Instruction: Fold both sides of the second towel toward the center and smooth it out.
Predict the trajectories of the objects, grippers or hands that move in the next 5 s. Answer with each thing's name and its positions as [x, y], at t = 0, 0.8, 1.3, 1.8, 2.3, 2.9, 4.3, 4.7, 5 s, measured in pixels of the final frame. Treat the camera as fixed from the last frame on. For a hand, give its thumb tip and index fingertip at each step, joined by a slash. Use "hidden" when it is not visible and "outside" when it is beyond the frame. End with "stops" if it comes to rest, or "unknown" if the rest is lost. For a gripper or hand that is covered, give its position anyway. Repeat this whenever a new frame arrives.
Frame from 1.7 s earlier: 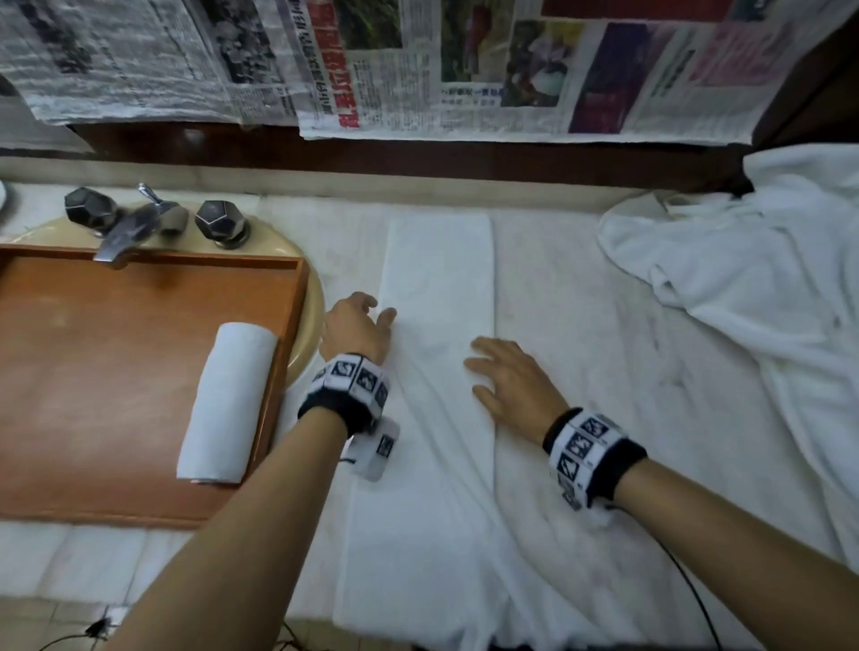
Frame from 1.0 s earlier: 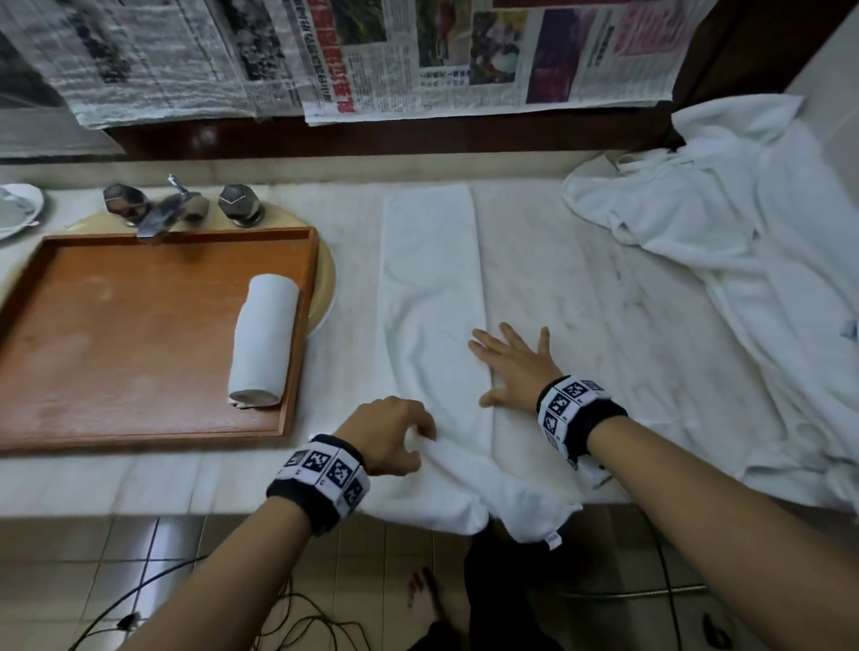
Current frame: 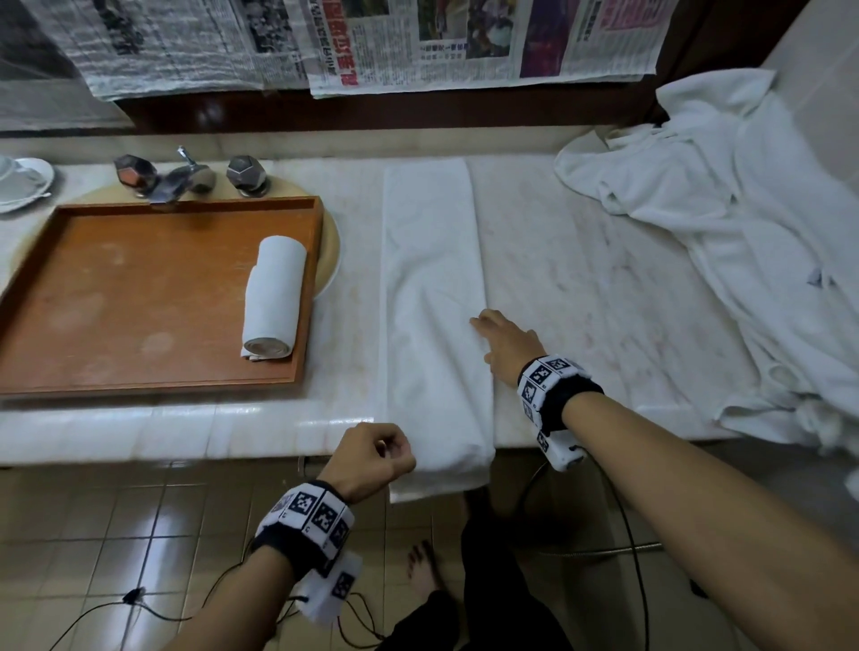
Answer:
white towel, folded then rolled: [436, 329] [435, 321] [432, 327] [435, 314] [436, 297] [442, 304] [450, 296] [450, 309] [450, 309]
left hand: [410, 460]/[405, 458] [385, 431]/[388, 441] [384, 428]/[382, 441] [415, 376]/[389, 348] [427, 299]/[405, 283] [429, 236]/[409, 225] [417, 247]/[403, 226] [409, 295]/[392, 272] [384, 332]/[362, 310]
right hand: [491, 355]/[475, 321] [498, 405]/[513, 432] [488, 419]/[497, 398] [466, 379]/[484, 343] [453, 318]/[466, 286] [450, 266]/[459, 233] [483, 245]/[497, 222] [499, 296]/[519, 272] [509, 333]/[532, 309]

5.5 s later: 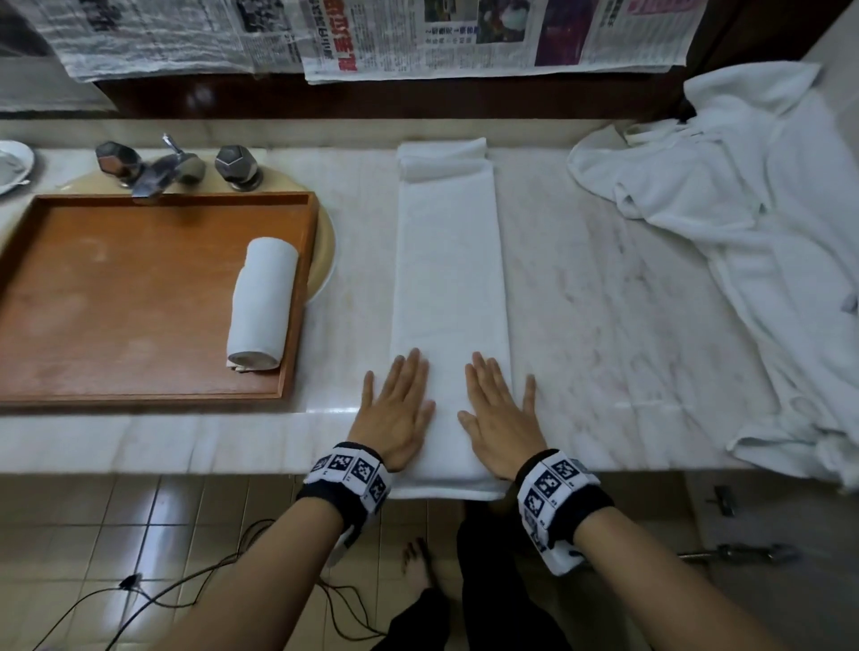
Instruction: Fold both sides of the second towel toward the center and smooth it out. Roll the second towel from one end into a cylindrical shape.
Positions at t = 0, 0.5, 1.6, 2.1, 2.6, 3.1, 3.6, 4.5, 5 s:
white towel, folded then rolled: [450, 319] [449, 286] [450, 305] [452, 308] [452, 308] [454, 297] [456, 297] [452, 302] [451, 305]
left hand: [424, 396]/[414, 356] [430, 331]/[420, 295] [378, 424]/[378, 428] [397, 436]/[395, 432] [435, 416]/[426, 374] [423, 356]/[396, 339] [455, 297]/[432, 275] [438, 397]/[436, 358] [409, 419]/[404, 378]
right hand: [469, 406]/[481, 363] [457, 341]/[468, 303] [453, 436]/[456, 432] [471, 448]/[459, 445] [465, 419]/[456, 387] [486, 374]/[506, 338] [486, 316]/[498, 281] [484, 393]/[500, 351] [488, 420]/[499, 375]

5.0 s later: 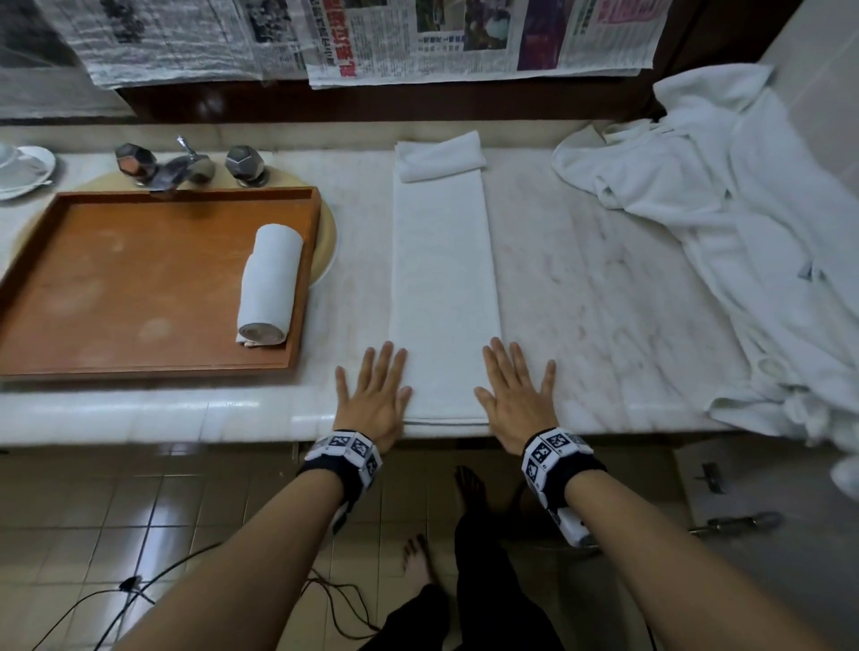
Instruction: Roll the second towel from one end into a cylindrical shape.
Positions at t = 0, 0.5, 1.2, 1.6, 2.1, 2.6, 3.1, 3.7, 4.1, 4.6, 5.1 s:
left hand: [407, 387]/[402, 351] [429, 423]/[420, 405] [402, 407]/[401, 403] [400, 394]/[398, 396] [396, 394]/[405, 396] [410, 397]/[406, 393] [406, 387]/[403, 384] [417, 395]/[416, 385] [413, 382]/[413, 375] [415, 377]/[418, 373] [424, 398]/[418, 388]
right hand: [480, 388]/[490, 347] [462, 432]/[467, 411] [495, 405]/[489, 403] [501, 399]/[496, 397] [500, 391]/[493, 390] [499, 439]/[496, 429] [497, 392]/[494, 394] [481, 432]/[483, 419] [497, 410]/[482, 394] [492, 379]/[485, 382] [486, 416]/[476, 400]

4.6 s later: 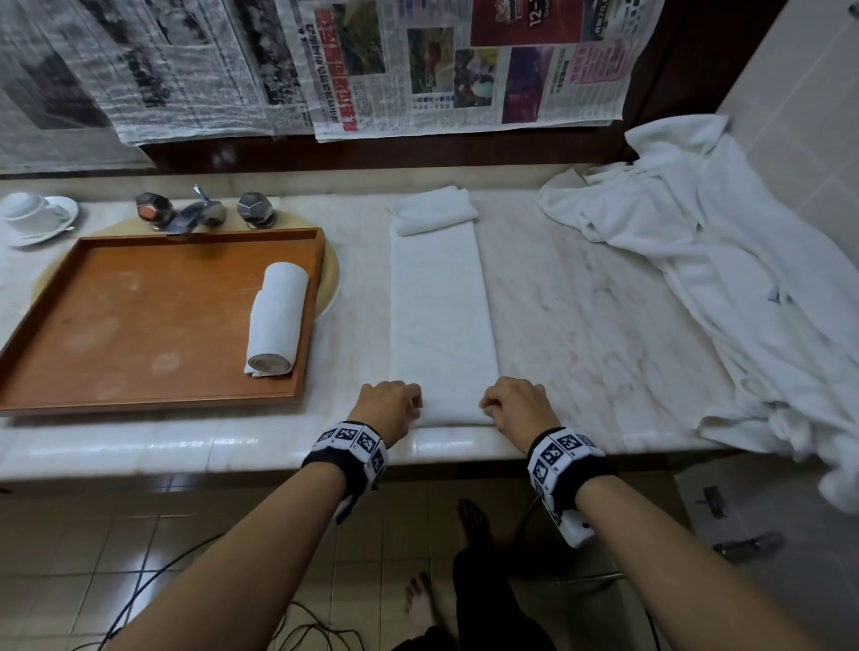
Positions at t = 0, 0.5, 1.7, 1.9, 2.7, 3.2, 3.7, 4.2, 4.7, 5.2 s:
left hand: [416, 404]/[418, 399] [424, 423]/[418, 414] [428, 426]/[427, 415] [422, 417]/[425, 409] [438, 421]/[441, 412] [430, 405]/[445, 391] [430, 403]/[448, 391] [438, 411]/[449, 393] [436, 393]/[448, 380] [435, 388]/[446, 379]
right hand: [489, 403]/[483, 406] [485, 440]/[474, 424] [475, 432]/[463, 414] [488, 426]/[465, 408] [469, 438]/[458, 416] [471, 421]/[457, 401] [457, 438]/[460, 393] [481, 399]/[460, 387] [477, 409]/[461, 374] [470, 418]/[461, 382]

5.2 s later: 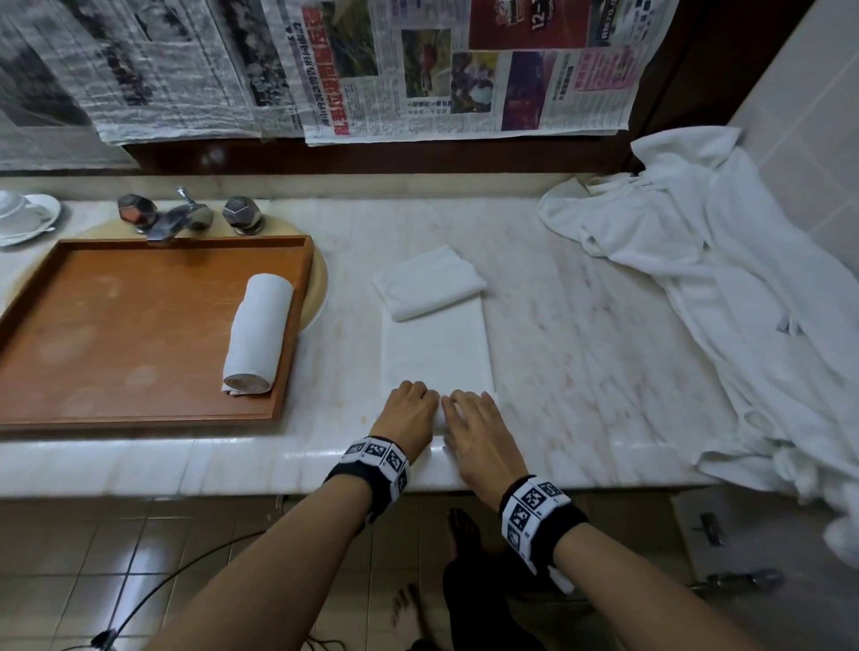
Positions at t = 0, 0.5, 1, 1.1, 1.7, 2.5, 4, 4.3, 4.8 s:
white towel, folded then rolled: [435, 344] [435, 349] [435, 353] [432, 362] [432, 361] [435, 373] [438, 349] [442, 335] [443, 323]
left hand: [421, 411]/[434, 401] [413, 438]/[435, 408] [416, 429]/[435, 397] [416, 438]/[436, 407] [413, 438]/[435, 394] [414, 452]/[437, 410] [416, 410]/[429, 380] [429, 369]/[438, 354] [427, 386]/[434, 348]
right hand: [458, 443]/[449, 405] [462, 423]/[449, 397] [460, 405]/[444, 398] [461, 411]/[442, 397] [460, 404]/[442, 391] [464, 421]/[449, 400] [453, 388]/[449, 360] [458, 396]/[451, 363] [449, 340]/[448, 333]

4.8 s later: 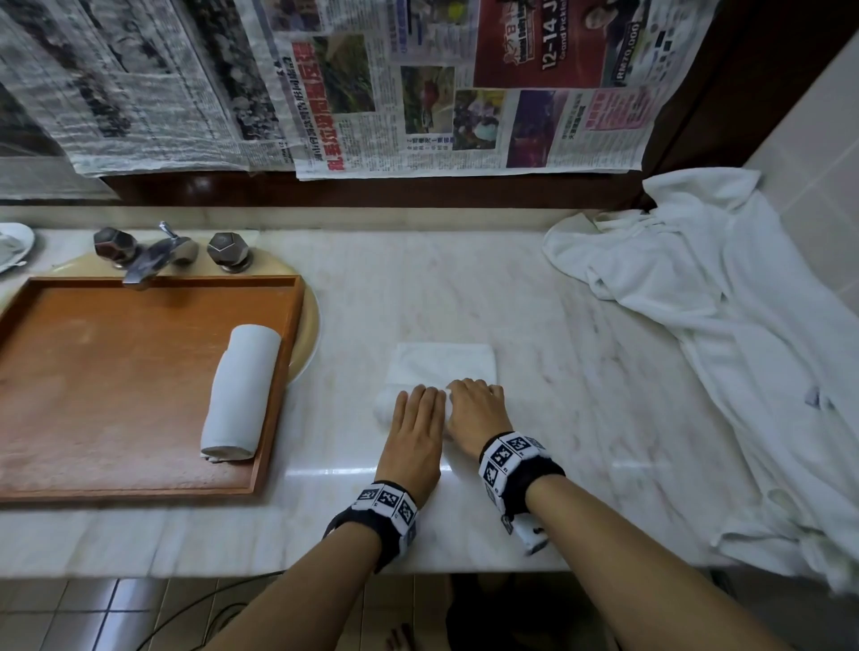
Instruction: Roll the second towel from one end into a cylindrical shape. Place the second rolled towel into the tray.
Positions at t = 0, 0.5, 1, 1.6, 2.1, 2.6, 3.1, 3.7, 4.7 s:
white towel, folded then rolled: [442, 378] [448, 360] [450, 355] [415, 340] [173, 356] [192, 387] [195, 406] [188, 407] [180, 406]
rolled white towel: [240, 392] [240, 392] [240, 392] [240, 392] [240, 392] [231, 394] [241, 414] [242, 412] [231, 414]
left hand: [424, 450]/[432, 405] [434, 401]/[438, 366] [441, 395]/[440, 338] [414, 371]/[398, 324] [193, 348]/[171, 368] [201, 374]/[198, 399] [200, 385]/[194, 411] [181, 388]/[190, 411] [172, 399]/[178, 423]
right hand: [449, 399]/[447, 387] [467, 434]/[459, 375] [450, 392]/[458, 339] [405, 370]/[415, 323] [231, 380]/[262, 373] [183, 416]/[247, 402] [209, 412]/[266, 385] [225, 403]/[274, 380] [213, 403]/[261, 375]

